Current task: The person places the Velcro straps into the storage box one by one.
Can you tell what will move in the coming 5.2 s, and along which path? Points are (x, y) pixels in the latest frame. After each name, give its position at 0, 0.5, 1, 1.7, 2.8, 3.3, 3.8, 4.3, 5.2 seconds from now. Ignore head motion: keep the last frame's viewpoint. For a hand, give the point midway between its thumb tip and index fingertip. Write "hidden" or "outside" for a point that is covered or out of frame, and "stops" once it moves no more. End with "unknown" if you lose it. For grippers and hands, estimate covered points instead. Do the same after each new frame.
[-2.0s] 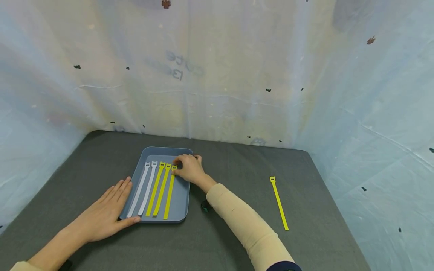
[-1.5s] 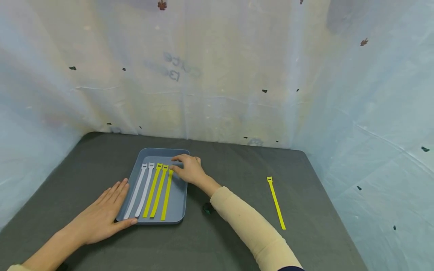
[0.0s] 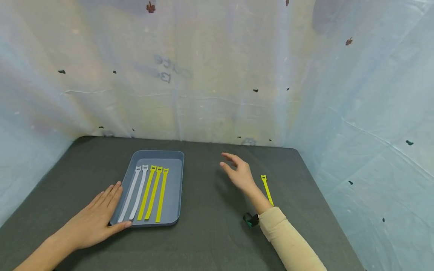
yellow Velcro strap: (271, 200) (271, 200) (271, 200) (271, 200) (271, 201) (271, 201) (271, 200) (271, 199) (254, 195)
right hand: (219, 159) (240, 162) (257, 169) (263, 175) (264, 184) (263, 184) (264, 182) (264, 180) (248, 174)

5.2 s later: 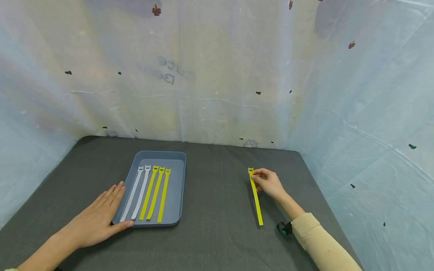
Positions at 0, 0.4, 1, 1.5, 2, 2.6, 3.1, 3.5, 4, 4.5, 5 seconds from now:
yellow Velcro strap: (256, 196) (245, 196) (230, 196) (215, 194) (199, 192) (185, 191) (176, 191) (174, 193) stops
right hand: (249, 176) (239, 176) (223, 174) (208, 174) (193, 170) (181, 168) (176, 170) (172, 170) stops

